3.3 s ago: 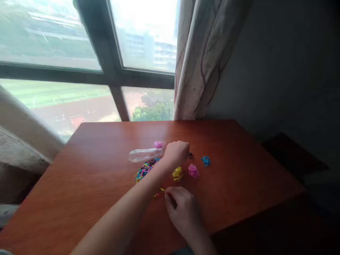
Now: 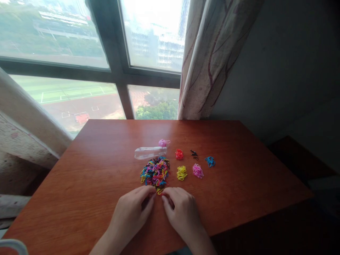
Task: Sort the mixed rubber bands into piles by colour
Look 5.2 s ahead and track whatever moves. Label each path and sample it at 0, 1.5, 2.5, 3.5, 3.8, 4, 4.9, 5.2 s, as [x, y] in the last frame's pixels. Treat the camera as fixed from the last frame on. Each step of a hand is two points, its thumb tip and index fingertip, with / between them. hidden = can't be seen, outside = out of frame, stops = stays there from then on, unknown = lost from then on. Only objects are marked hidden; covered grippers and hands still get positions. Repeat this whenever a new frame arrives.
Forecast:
red rubber band: [161, 194] [163, 195] [170, 183] hidden hidden hidden hidden hidden
yellow rubber band: [159, 192] [160, 197] [161, 197] [161, 197] [161, 197] [162, 195] [185, 173] hidden
left hand: [152, 196]/[156, 194] [155, 197]/[159, 194] [156, 196]/[159, 193] [155, 198]/[159, 197] [155, 198]/[158, 198] [157, 196]/[159, 197] [182, 173]/[181, 175] [168, 177]/[168, 181]
right hand: [167, 197]/[163, 199] [167, 198]/[164, 200] [174, 186]/[170, 187] [181, 171]/[177, 171] [178, 190]/[173, 191] [178, 195]/[173, 195] stops

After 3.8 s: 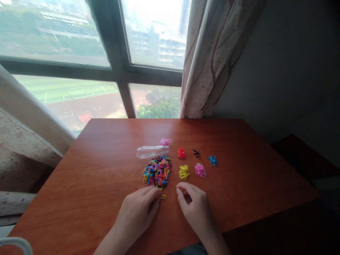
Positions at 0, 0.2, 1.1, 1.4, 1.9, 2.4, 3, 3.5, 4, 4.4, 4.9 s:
yellow rubber band: [164, 197] [165, 193] [188, 172] hidden hidden hidden hidden hidden hidden hidden hidden
red rubber band: hidden hidden hidden hidden hidden [170, 184] [172, 181] [183, 154] hidden hidden hidden
left hand: [157, 197]/[161, 197] [159, 195]/[162, 196] [184, 172]/[183, 174] [170, 176]/[171, 180] [152, 195]/[156, 193] [153, 195]/[157, 193] [153, 195]/[158, 194] [152, 196]/[157, 195] [151, 195]/[156, 192] stops
right hand: [181, 189]/[176, 190] [180, 194]/[175, 194] [182, 193]/[177, 195] [181, 193]/[176, 194] [179, 192]/[175, 192] [173, 187]/[171, 183] [179, 183]/[175, 184] [187, 155]/[184, 155] [184, 165]/[181, 166] [177, 188]/[173, 191] [176, 191]/[172, 193]

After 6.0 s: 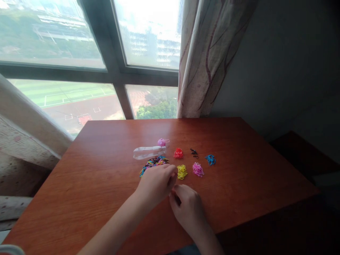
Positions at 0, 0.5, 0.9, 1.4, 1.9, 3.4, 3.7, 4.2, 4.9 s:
blue rubber band: hidden hidden hidden [162, 190] [206, 170] hidden hidden hidden hidden
left hand: [172, 175]/[174, 178] [171, 173]/[171, 177] [151, 196]/[154, 196] [149, 199]/[153, 199] [148, 199]/[153, 200] [145, 192]/[149, 189] [148, 193]/[151, 191] stops
right hand: [175, 193]/[172, 200] [174, 192]/[171, 197] [170, 191]/[166, 190] [168, 193]/[165, 199] [208, 174]/[208, 176] [173, 191]/[168, 193] stops

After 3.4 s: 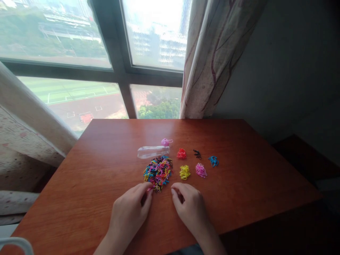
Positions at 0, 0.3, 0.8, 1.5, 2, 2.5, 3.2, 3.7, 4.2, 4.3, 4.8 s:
pink rubber band: [150, 190] [151, 191] [151, 191] [152, 191] [151, 191] [151, 190] [152, 189] [191, 177] [204, 170] hidden hidden
left hand: [149, 191]/[152, 188] [151, 192]/[154, 190] [153, 194]/[155, 191] [153, 192]/[155, 190] [152, 192]/[155, 190] [147, 192]/[149, 190] [148, 193]/[149, 193] [185, 176]/[185, 179] [199, 168]/[200, 169] [198, 168]/[199, 168] [153, 183]/[154, 182]

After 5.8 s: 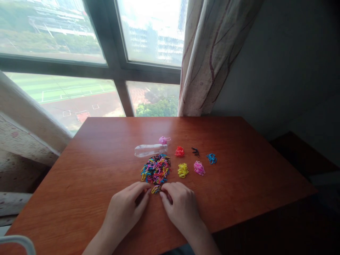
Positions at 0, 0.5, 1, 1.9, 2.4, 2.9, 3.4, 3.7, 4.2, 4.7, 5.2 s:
black rubber band: [159, 190] [159, 190] [166, 188] [195, 151] hidden hidden hidden hidden hidden hidden hidden
blue rubber band: hidden hidden [164, 181] [164, 181] [163, 181] [164, 182] [163, 184] [164, 186] [173, 187] [213, 160] hidden
right hand: [165, 193]/[163, 195] [164, 193]/[161, 194] [172, 187]/[169, 190] [196, 159]/[194, 160] [167, 186]/[166, 186] [168, 184]/[165, 187] [168, 186]/[165, 188] [169, 190]/[167, 193] [179, 188]/[177, 193] [217, 160]/[216, 161] [195, 178]/[192, 178]

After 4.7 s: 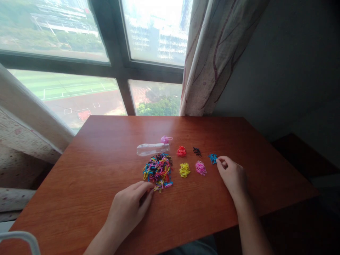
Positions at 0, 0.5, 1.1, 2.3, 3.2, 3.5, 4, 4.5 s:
yellow rubber band: [156, 188] [156, 188] [156, 188] [154, 186] [152, 188] [182, 171] [183, 167] hidden
left hand: [151, 192]/[154, 191] [151, 191]/[154, 190] [151, 191]/[154, 191] [150, 190]/[152, 189] [151, 187]/[151, 191] [178, 171]/[180, 176] [179, 165]/[181, 167] [155, 181]/[157, 181]
right hand: [219, 160]/[218, 161] [197, 177]/[193, 178] [170, 184]/[167, 186] [172, 189]/[167, 188] [172, 188]/[167, 188] [175, 189]/[173, 194] [173, 187]/[169, 190] [170, 188]/[166, 186]

